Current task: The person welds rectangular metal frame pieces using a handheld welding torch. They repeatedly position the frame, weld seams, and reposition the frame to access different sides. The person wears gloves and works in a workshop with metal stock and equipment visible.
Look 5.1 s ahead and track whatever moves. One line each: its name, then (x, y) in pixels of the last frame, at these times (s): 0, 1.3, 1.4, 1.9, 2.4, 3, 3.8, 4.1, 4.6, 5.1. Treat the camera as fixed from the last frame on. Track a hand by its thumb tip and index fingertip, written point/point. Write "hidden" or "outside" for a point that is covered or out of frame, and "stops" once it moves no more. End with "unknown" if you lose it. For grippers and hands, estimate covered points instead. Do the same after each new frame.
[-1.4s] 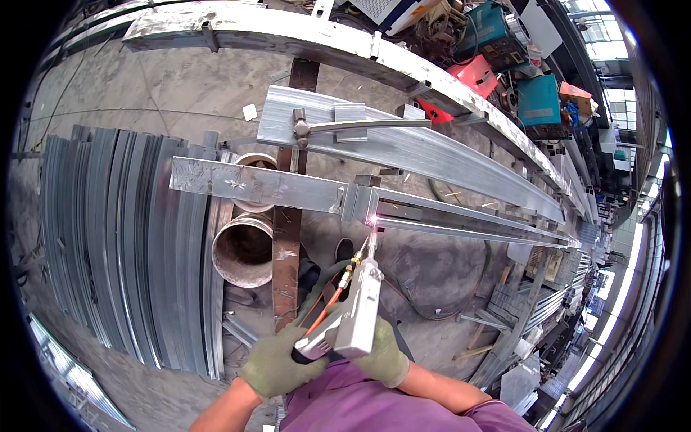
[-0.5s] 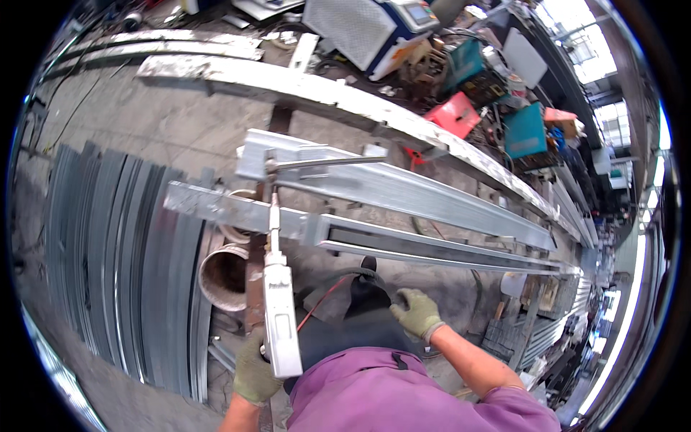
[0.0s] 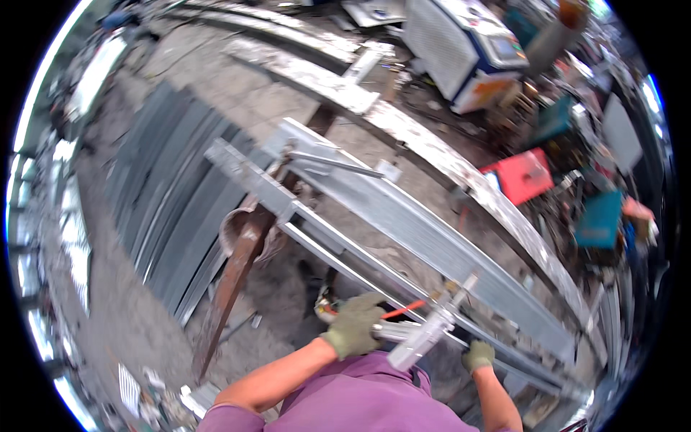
silver handheld welding torch with hose: (423, 337) (386, 298) (380, 300) (379, 306) (395, 296) (399, 290) (349, 332) (351, 326) (347, 333) (347, 341)
long rectangular metal frame: (443, 319) (426, 337) (432, 338) (429, 330) (396, 327) (390, 329) (383, 326) (387, 322) (390, 334) (384, 355)
left hand: (380, 334)/(379, 318) (361, 329)/(352, 312) (362, 332)/(351, 314) (369, 341)/(358, 334) (382, 339)/(368, 332) (389, 331)/(378, 322) (342, 362)/(331, 349) (344, 356)/(333, 346) (340, 359)/(328, 352) (344, 369)/(327, 364)
right hand: (465, 350)/(469, 345) (463, 364)/(462, 361) (465, 361)/(464, 358) (478, 333)/(477, 332) (482, 321)/(484, 308) (436, 334)/(428, 304) (421, 322)/(413, 291) (439, 310)/(424, 282) (437, 312)/(430, 307) (424, 332)/(415, 321)

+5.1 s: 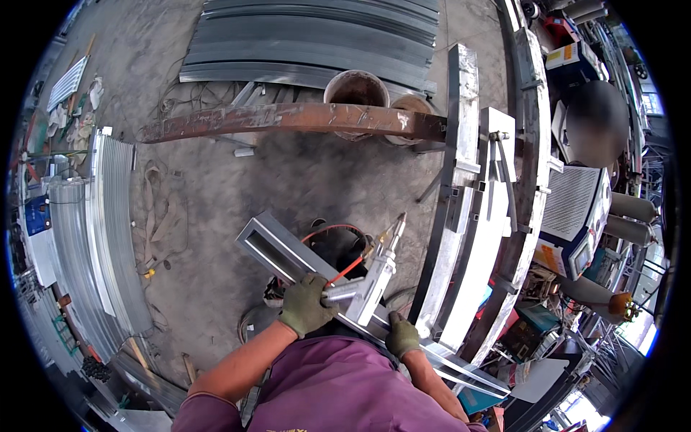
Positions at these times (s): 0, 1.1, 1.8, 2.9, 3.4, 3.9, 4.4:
silver handheld welding torch with hose: (373, 287) (398, 257) (386, 269) (366, 265) (401, 257) (410, 249) (413, 257)
long rectangular metal frame: (362, 322) (363, 310) (360, 305) (378, 311) (368, 311) (364, 309) (369, 312)
ball-peen hammer with metal handle: (505, 173) (505, 173) (505, 173) (503, 173) (531, 196) (340, 139) (295, 143)
left hand: (336, 305)/(326, 285) (367, 297)/(353, 274) (355, 295)/(342, 280) (348, 295)/(336, 283) (367, 294)/(348, 278) (377, 286)/(359, 274) (377, 288)/(359, 276)
right hand: (392, 332)/(392, 317) (351, 281)/(352, 274) (378, 291)/(382, 271) (508, 205)/(521, 197) (528, 186)/(524, 197) (350, 137)/(359, 135) (294, 134)/(316, 137)

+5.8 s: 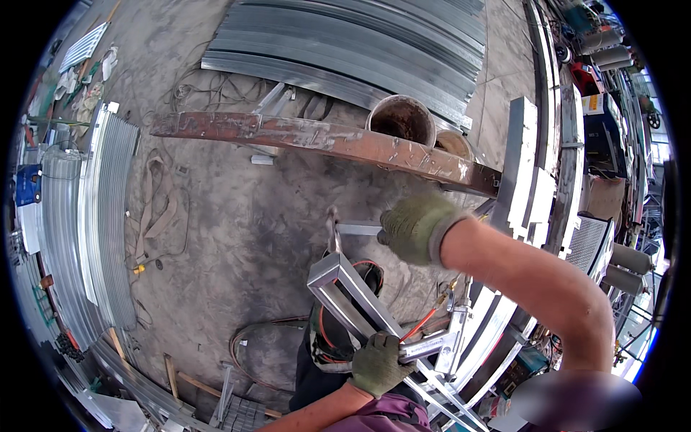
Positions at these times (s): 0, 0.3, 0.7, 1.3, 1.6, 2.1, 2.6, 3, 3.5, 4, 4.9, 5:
silver handheld welding torch with hose: (453, 338) (457, 337) (460, 333) (469, 328) (474, 327) (475, 325) (473, 319) (466, 322) (422, 327) (399, 329) (391, 355) (387, 354)
long rectangular metal frame: (408, 367) (412, 367) (414, 363) (421, 355) (423, 347) (425, 334) (427, 338) (417, 346) (411, 360) (400, 356) (417, 350) (417, 350)
ball-peen hammer with metal handle: (367, 230) (353, 133) (365, 157) (388, 238) (380, 234) (353, 222) (347, 247) (477, 199) (514, 335) (499, 299) (496, 325) (496, 325)
left hand: (413, 358)/(396, 342) (416, 358)/(399, 342) (417, 354)/(401, 340) (426, 352)/(409, 333) (431, 351)/(414, 332) (436, 346)/(419, 329) (436, 346)/(419, 327) (427, 347)/(407, 330) (391, 354)/(386, 340) (402, 372)/(380, 352) (381, 411)/(386, 383) (374, 409)/(377, 382)
right hand: (391, 216)/(397, 211) (385, 167)/(393, 163) (399, 177)/(410, 176) (412, 241)/(423, 229) (405, 246)/(410, 227) (373, 233)/(380, 218) (360, 253)/(378, 236) (503, 242)/(498, 238) (499, 343)/(498, 347) (487, 315)/(492, 314) (361, 379)/(367, 370) (355, 375)/(361, 368)

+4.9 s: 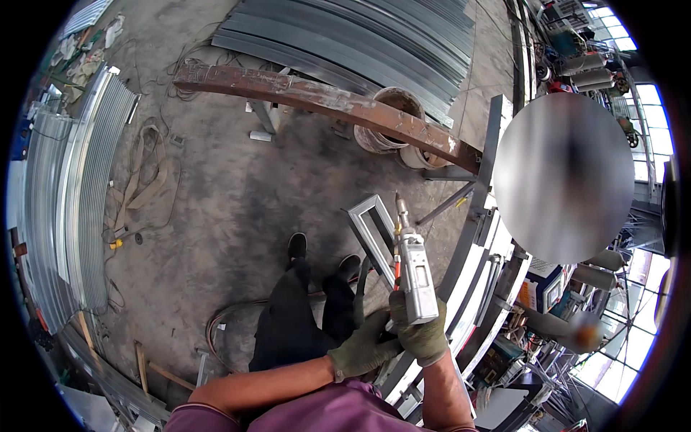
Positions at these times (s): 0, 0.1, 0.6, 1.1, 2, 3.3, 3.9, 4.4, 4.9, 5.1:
silver handheld welding torch with hose: (416, 278) (409, 281) (396, 276) (390, 279) (382, 280) (367, 281) (366, 285) (363, 288) (366, 294) (373, 300)
left hand: (411, 342)/(407, 317) (400, 344)/(396, 321) (386, 342)/(376, 310) (382, 343)/(374, 313) (375, 344)/(368, 318) (362, 347)/(363, 326) (363, 349)/(359, 323) (361, 353)/(358, 324) (362, 358)/(361, 330) (364, 363)/(365, 334)
right hand: (390, 303)/(395, 295) (381, 305)/(386, 296) (371, 293)/(376, 286) (365, 302)/(370, 282) (355, 300)/(364, 288) (340, 302)/(358, 290) (340, 308)/(357, 293) (339, 314)/(360, 290) (343, 317)/(359, 301) (346, 321)/(358, 305)

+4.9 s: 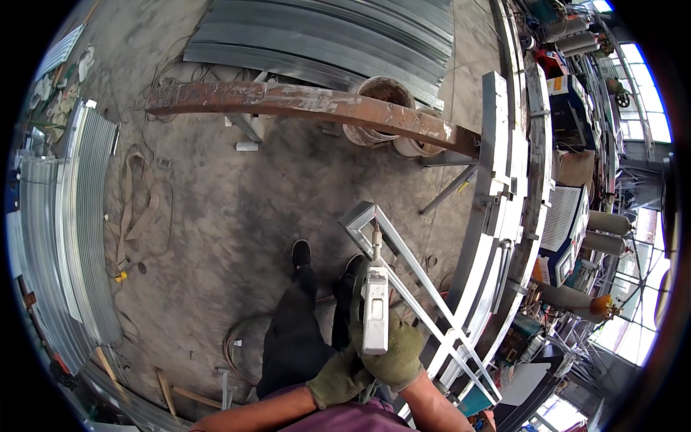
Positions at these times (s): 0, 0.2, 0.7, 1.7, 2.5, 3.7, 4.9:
silver handheld welding torch with hose: (376, 308) (384, 314) (427, 304) (468, 316) (290, 288) (280, 193) (313, 147)
left hand: (380, 374)/(376, 344) (382, 377)/(381, 347) (408, 374)/(405, 330) (393, 358)/(376, 312) (188, 275)/(199, 250) (203, 196)/(202, 201) (272, 207)/(261, 210)
right hand: (355, 336)/(370, 316) (359, 341)/(369, 324) (397, 328)/(403, 313) (451, 316)/(429, 309) (244, 264)/(261, 262) (260, 213)/(288, 219) (455, 274)/(470, 274)

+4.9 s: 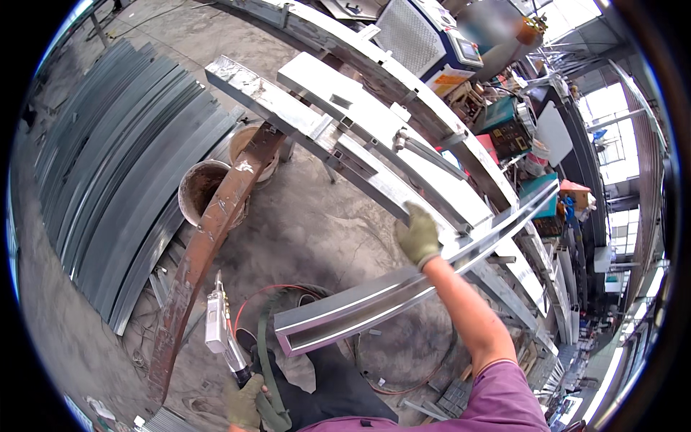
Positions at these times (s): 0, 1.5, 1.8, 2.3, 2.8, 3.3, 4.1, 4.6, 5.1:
silver handheld welding torch with hose: (218, 322) (218, 324) (205, 339) (202, 343) (166, 267) (163, 268) (161, 275) stops
long rectangular metal frame: (432, 270) (432, 270) (432, 270) (432, 270) (432, 270) (432, 270) (432, 270) (409, 274) (406, 276)
ball-peen hammer with metal handle: (426, 153) (326, 383) (310, 381) (326, 385) (340, 388) (332, 387) (337, 385) (316, 372) (319, 373)
left hand: (257, 378)/(257, 383) (266, 370)/(268, 367) (255, 383)/(255, 381) (251, 382)/(250, 380) (193, 314)/(186, 315) (183, 316)/(165, 315) (373, 331)/(340, 315) (361, 299)/(336, 295) (356, 301)/(330, 295)
right hand: (395, 224)/(404, 203) (348, 374)/(352, 367) (337, 371)/(347, 364) (350, 376)/(352, 372) (354, 375)/(352, 374) (348, 381)/(347, 378) (370, 372)/(371, 367) (351, 352)/(350, 341) (347, 348)/(349, 337)

